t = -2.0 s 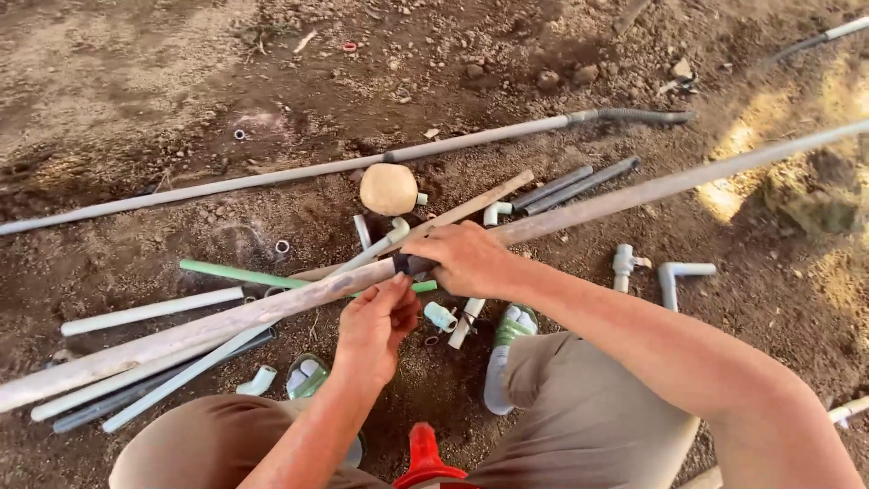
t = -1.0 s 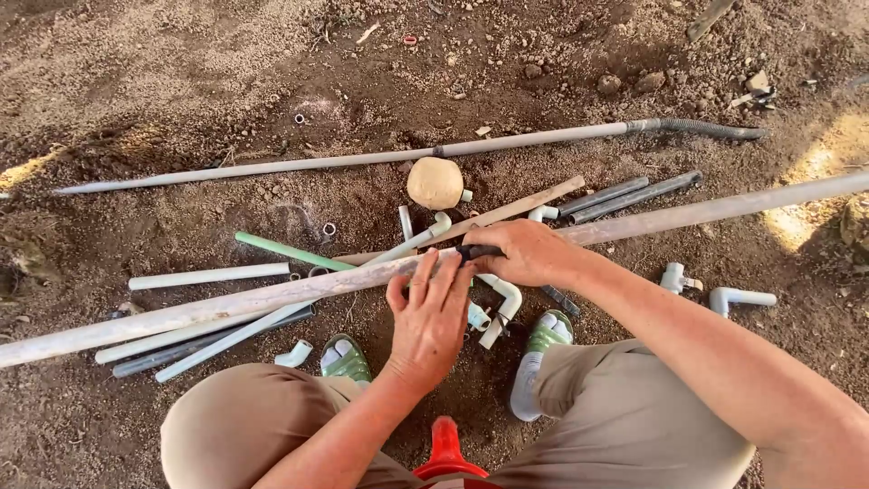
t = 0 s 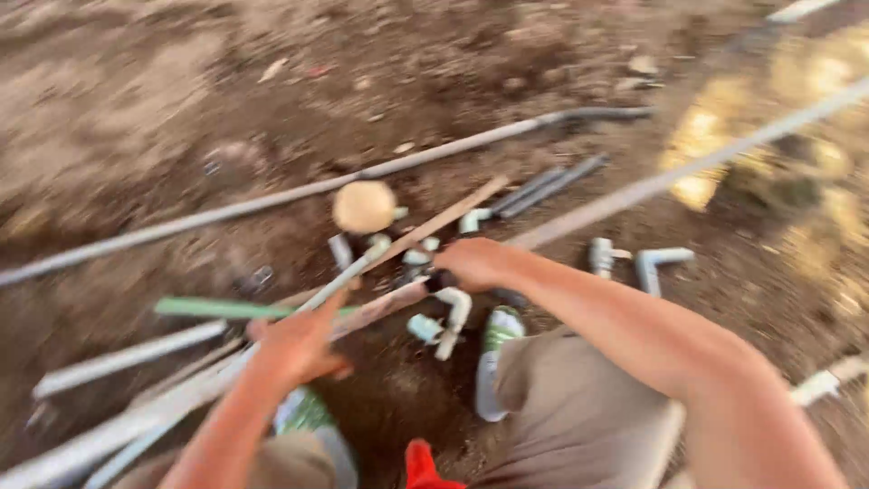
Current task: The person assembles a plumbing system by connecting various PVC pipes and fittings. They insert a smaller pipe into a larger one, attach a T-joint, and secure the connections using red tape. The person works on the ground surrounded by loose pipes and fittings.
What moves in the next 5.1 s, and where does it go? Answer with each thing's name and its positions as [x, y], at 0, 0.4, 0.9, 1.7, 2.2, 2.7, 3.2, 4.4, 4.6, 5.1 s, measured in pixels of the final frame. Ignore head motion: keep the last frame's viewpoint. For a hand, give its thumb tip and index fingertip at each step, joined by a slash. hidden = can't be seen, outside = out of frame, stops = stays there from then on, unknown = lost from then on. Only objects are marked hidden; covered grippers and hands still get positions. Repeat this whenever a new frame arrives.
long whitish PVC pipe with red-taped end: [414, 291] [506, 244] [564, 230] [590, 209] [589, 206] [597, 208] [600, 210] [401, 267] [381, 266] [390, 249]
left hand: [345, 372]/[341, 288] [325, 358]/[309, 346] [423, 323]/[393, 319] [406, 316]/[406, 268] [252, 318]/[249, 279] [274, 307]/[265, 280] [274, 306]/[261, 274] [287, 333]/[278, 303] [299, 334]/[277, 302] [327, 309]/[298, 274]
right hand: [454, 279]/[436, 271] [540, 240]/[541, 238] [541, 239]/[534, 230] [495, 262]/[494, 260] [518, 252]/[522, 243] [524, 253]/[525, 244] [531, 252]/[530, 247] [564, 223]/[556, 212] [575, 209]/[571, 205] [593, 208]/[582, 189]

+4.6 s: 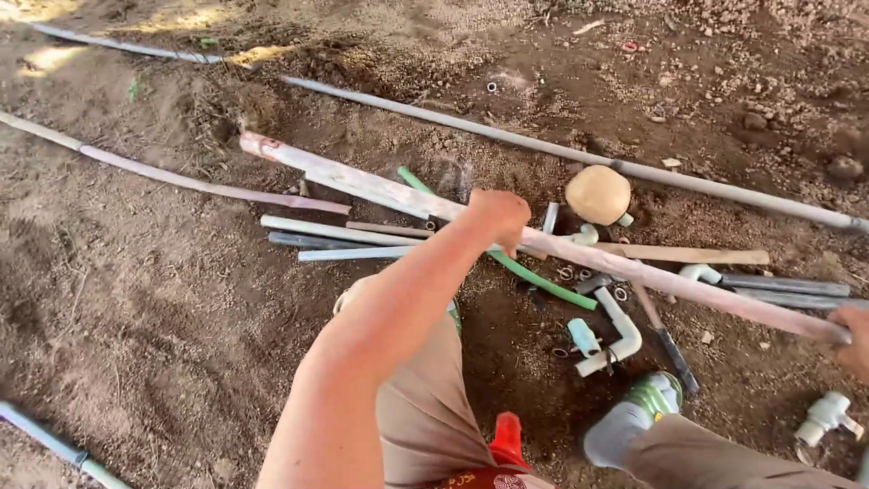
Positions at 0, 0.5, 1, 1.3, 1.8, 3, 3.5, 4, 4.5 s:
long whitish PVC pipe with red-taped end: [584, 255] [603, 247] [642, 260] [652, 269] [724, 302] [745, 309] [782, 320] [724, 330] [695, 320]
left hand: [515, 263]/[510, 226] [548, 260]/[544, 216] [581, 241]/[601, 226] [591, 246]/[600, 236] [527, 278]/[522, 239] [548, 278]/[535, 270] [588, 311]/[573, 290] [573, 321]/[567, 291] [579, 317]/[579, 288]
right hand: [829, 344]/[828, 336] [858, 359]/[859, 329] [743, 323]/[745, 281] [748, 317]/[736, 297] outside/[867, 355] [767, 334]/[747, 302] [819, 338]/[802, 327] [796, 349]/[781, 342] [733, 352]/[718, 329]

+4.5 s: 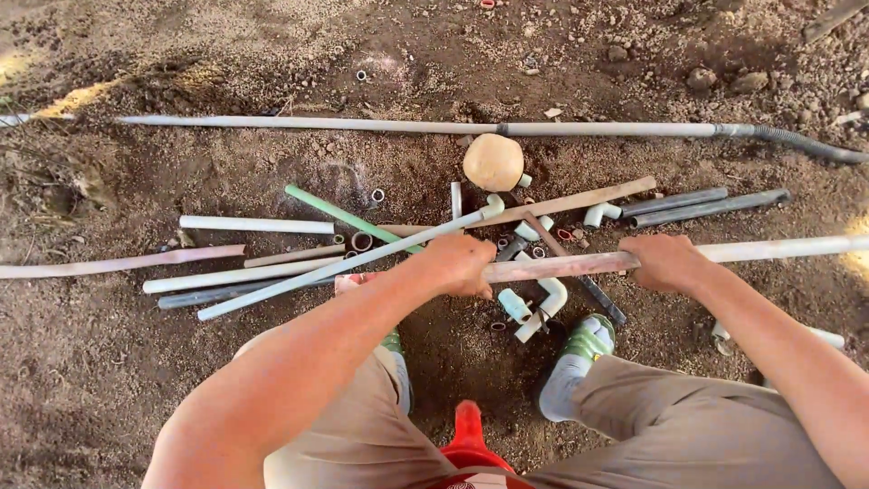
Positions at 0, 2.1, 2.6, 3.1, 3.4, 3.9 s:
long whitish PVC pipe with red-taped end: [597, 264] hidden hidden [608, 222] [614, 230] [612, 238]
long bent pinkish pipe: [109, 265] [109, 265] [21, 255] outside [11, 205] [110, 260]
left hand: [490, 298]/[486, 267] [254, 238]/[240, 240] [243, 232]/[240, 237] [173, 190]/[178, 197] [175, 156]/[186, 161] [338, 235]/[338, 236]

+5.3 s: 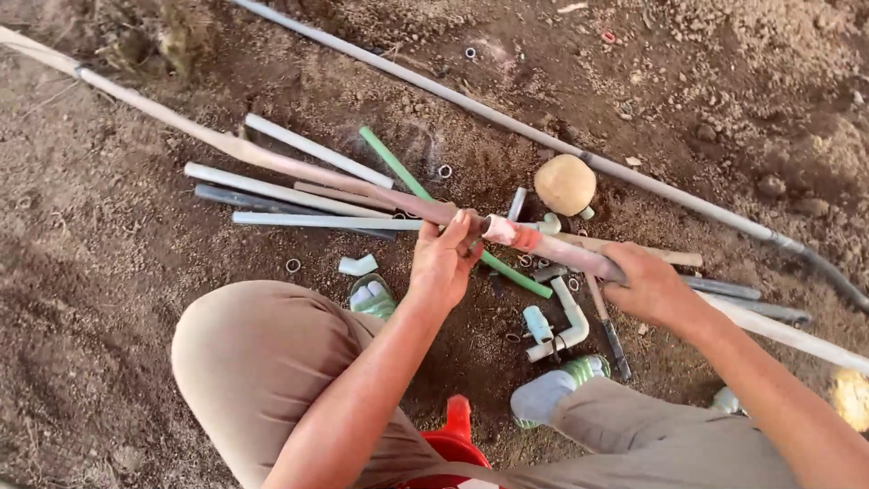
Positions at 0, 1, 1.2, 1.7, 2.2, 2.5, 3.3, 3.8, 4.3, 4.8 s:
long bent pinkish pipe: [224, 143] [241, 150] [248, 152] [266, 155] [259, 153] [282, 151] [291, 160] [283, 172] [290, 168] [300, 167]
left hand: [464, 214]/[453, 209] [478, 220]/[459, 217] [484, 223]/[463, 221] [485, 218]/[463, 220] [490, 221]/[469, 225] [490, 224]/[476, 223] [482, 229]/[482, 217] [490, 236]/[483, 232] [495, 238]/[486, 229] [505, 245]/[499, 240]
right hand: [609, 291]/[596, 264] [598, 284]/[590, 269] [603, 282]/[595, 273] [611, 276]/[599, 271] [604, 282]/[597, 276] [604, 284]/[596, 277] [611, 288]/[597, 275] [612, 295]/[599, 283] [618, 292]/[604, 284] [621, 297]/[607, 288]

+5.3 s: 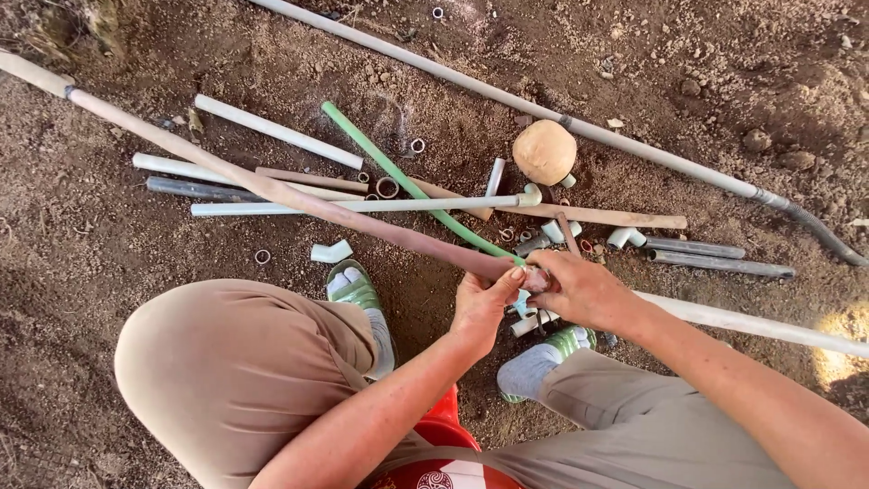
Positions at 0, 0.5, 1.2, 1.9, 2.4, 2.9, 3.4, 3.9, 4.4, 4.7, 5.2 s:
long whitish PVC pipe with red-taped end: [699, 314] [692, 312] [741, 318] [742, 314] [743, 316] [725, 321] [722, 325] [731, 332] stops
long bent pinkish pipe: [258, 183] [257, 183] [270, 180] [315, 193] [317, 205] [305, 219] [313, 217] [324, 218] [318, 236] stops
left hand: [523, 267]/[517, 262] [523, 268]/[514, 266] [524, 287]/[520, 256] [551, 288]/[542, 265] [557, 295]/[545, 272] [544, 301]/[517, 290] [542, 302]/[535, 285] [531, 315]/[535, 293] [534, 310]/[528, 300] stops
right hand: [532, 301]/[524, 257] [519, 290]/[514, 259] [536, 287]/[532, 261] [551, 307]/[560, 279] [555, 305]/[557, 281] [541, 315]/[544, 281] [536, 323]/[539, 287] [540, 329]/[538, 297] [541, 322]/[543, 293] stops

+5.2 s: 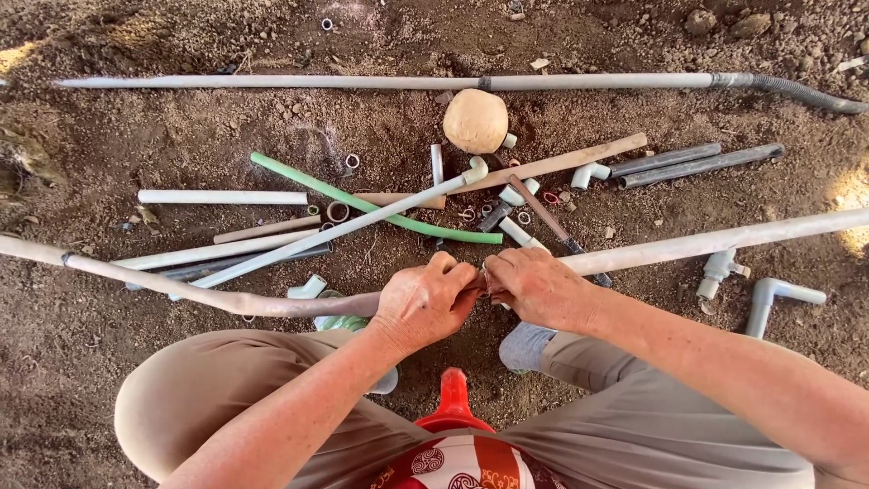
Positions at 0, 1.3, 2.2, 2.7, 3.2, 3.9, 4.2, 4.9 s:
long bent pinkish pipe: [238, 302] [240, 321] [250, 315] [259, 318] stops
left hand: [474, 291]/[468, 284] [483, 294]/[479, 271] [478, 301]/[471, 291] [490, 307]/[484, 285] [482, 301]/[485, 284] [483, 294]/[483, 280] [481, 296]/[480, 285] [481, 303]/[486, 285]
right hand: [495, 300]/[488, 264] [495, 297]/[487, 268] [500, 306]/[496, 285] stops

